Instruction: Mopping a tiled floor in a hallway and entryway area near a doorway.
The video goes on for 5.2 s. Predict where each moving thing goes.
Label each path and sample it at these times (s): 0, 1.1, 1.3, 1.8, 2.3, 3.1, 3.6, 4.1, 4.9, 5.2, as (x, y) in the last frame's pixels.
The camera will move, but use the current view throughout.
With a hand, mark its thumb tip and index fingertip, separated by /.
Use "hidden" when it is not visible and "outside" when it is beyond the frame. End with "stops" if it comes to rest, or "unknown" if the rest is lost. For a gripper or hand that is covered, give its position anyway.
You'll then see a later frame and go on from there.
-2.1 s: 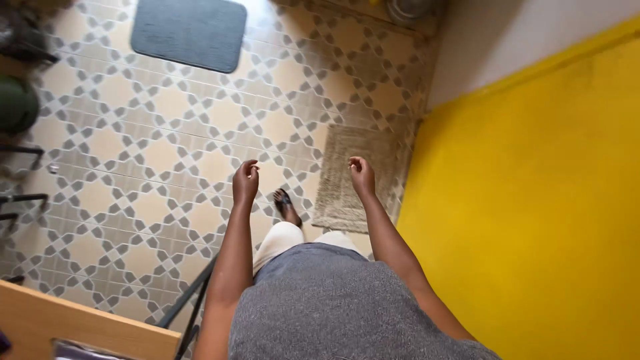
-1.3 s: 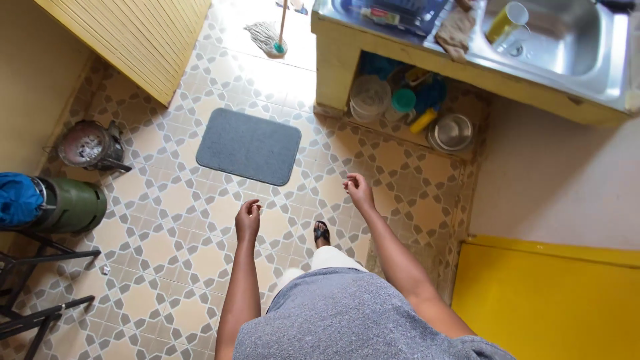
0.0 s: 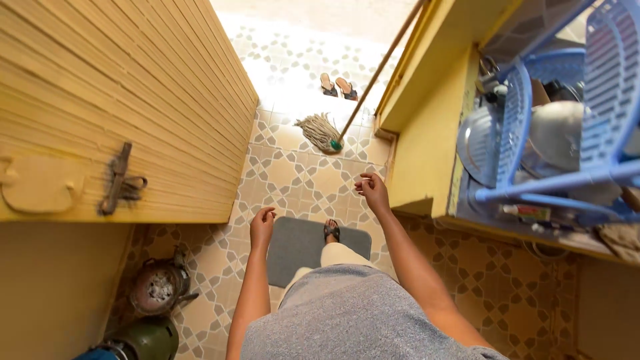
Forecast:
string mop with wooden handle: (366, 92) (366, 92) (396, 106) (381, 81) outside (304, 29) (314, 19) outside (279, 32) (298, 29)
left hand: (270, 213)/(273, 209) (260, 84)/(263, 84) (263, 68)/(266, 69) (269, 47)/(271, 47) (262, 27)/(265, 28) (303, 8)/outside outside outside outside outside
right hand: (363, 180)/(361, 175) (402, 60)/(423, 62) (410, 41)/(437, 44) outside outside outside outside outside outside outside

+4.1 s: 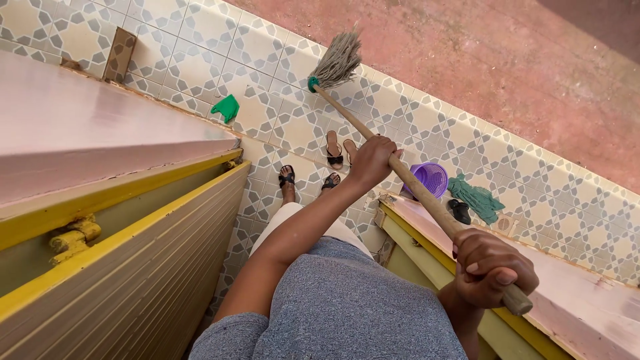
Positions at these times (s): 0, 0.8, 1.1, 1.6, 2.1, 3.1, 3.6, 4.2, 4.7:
string mop with wooden handle: (360, 126) (292, 148) (319, 154) (388, 139) (334, 154) (393, 157) (385, 147) (375, 145) (343, 143)
left hand: (401, 152)/(392, 156) (319, 152)/(314, 156) (346, 164)/(344, 161) (415, 152)/(406, 156) (358, 162)/(354, 165) (403, 170)/(395, 173) (390, 165)/(382, 168) (384, 166)/(377, 168) (363, 161)/(354, 164)
right hand: (513, 276)/(477, 270) (386, 176)/(372, 194) (416, 179)/(405, 199) (526, 254)/(491, 255) (468, 213)/(444, 226) (543, 261)/(507, 264) (530, 247)/(496, 251) (501, 236)/(475, 243) (460, 233)/(435, 239)

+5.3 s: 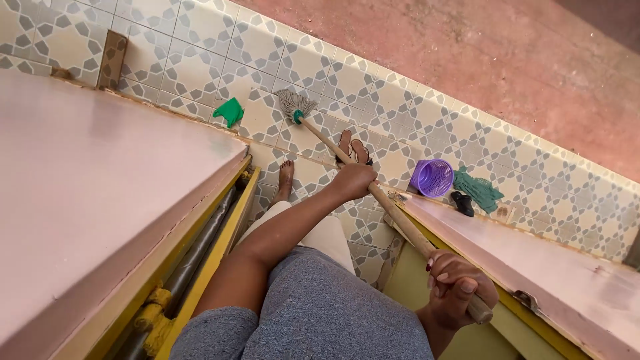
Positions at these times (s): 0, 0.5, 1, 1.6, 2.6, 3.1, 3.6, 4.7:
string mop with wooden handle: (340, 154) (352, 165) (350, 173) (365, 151) (366, 84) (366, 111) (384, 142) (412, 186)
left hand: (373, 185)/(365, 184) (393, 195)/(384, 197) (383, 200)/(376, 199) (395, 185)/(385, 185) (409, 106)/(401, 103) (397, 125)/(393, 121) (401, 154)/(403, 152) (403, 165)/(407, 162)
right hand: (472, 285)/(446, 279) (505, 334)/(477, 318) (485, 337)/(460, 323) (497, 335)/(469, 318) (448, 211)/(450, 205) (410, 147)/(421, 146) (419, 170)/(433, 182) (446, 213)/(453, 233)

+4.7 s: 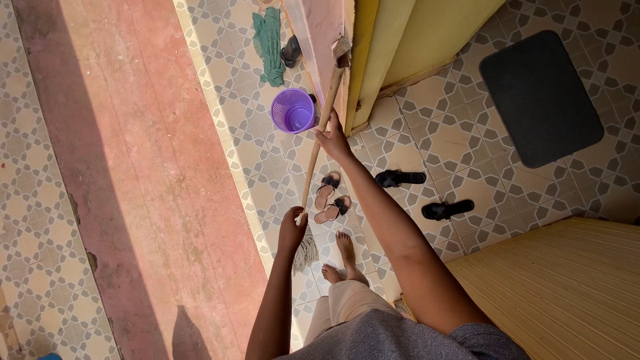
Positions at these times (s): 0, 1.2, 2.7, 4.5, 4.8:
string mop with wooden handle: (315, 152) (309, 202) stops
tan sandal with black bow: (333, 210) (333, 210) (313, 236) (328, 233) (328, 233)
tan sandal with black bow: (327, 190) (327, 190) (327, 190) hidden (328, 204)
left hand: (306, 214)/(301, 208) (323, 264)/(323, 264) (330, 285)/(332, 285) (331, 276)/(332, 276) (331, 276)/(333, 276)
right hand: (315, 129)/(328, 103) (356, 232)/(357, 229) (323, 238)/(318, 235) (340, 198)/(343, 191) (334, 205)/(336, 195)

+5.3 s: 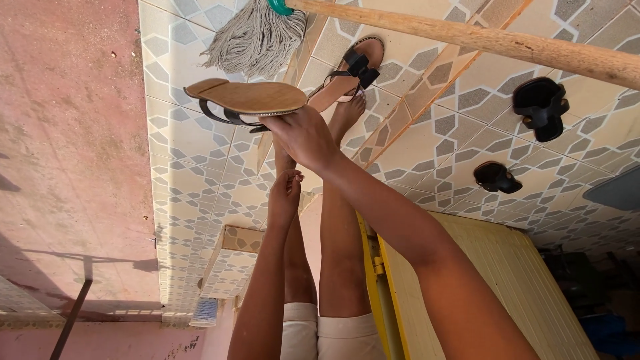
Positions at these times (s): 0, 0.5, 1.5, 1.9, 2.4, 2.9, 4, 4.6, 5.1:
tan sandal with black bow: (246, 100) (286, 73) (328, 52) (334, 44) stops
left hand: (297, 177)/(298, 174) (291, 180)/(293, 176) (286, 177)/(287, 175) (288, 182)/(289, 179) (279, 242)/(278, 228) outside/(239, 357) outside outside unknown
right hand: (280, 128)/(272, 112) (316, 88)/(307, 79) (350, 45)/(345, 23) (334, 89)/(330, 56) (341, 262)/(340, 244) outside outside outside unknown

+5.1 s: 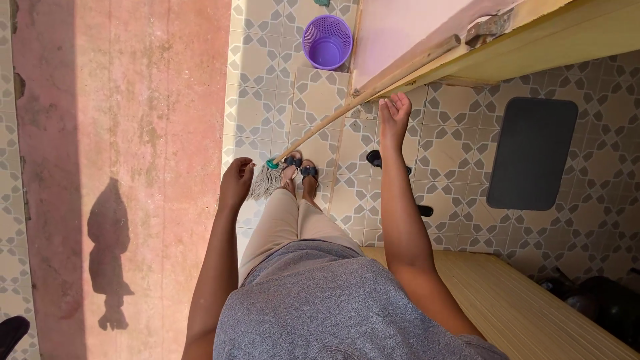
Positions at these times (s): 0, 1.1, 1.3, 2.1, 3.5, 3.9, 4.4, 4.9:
string mop with wooden handle: (340, 112) (349, 108) (346, 113) (324, 140) (275, 296) (280, 313) (301, 253) (304, 267)
left hand: (251, 163)/(250, 160) (250, 152)/(249, 148) (242, 166)/(241, 163) (226, 175)/(227, 173) (234, 247)/(236, 239) (244, 246)/(249, 237) (236, 219)/(242, 212) (264, 227)/(276, 215)
right hand: (382, 100)/(397, 92) (379, 80)/(383, 79) (377, 83)/(377, 84) (326, 127)/(326, 131) outside/(256, 348) outside outside outside

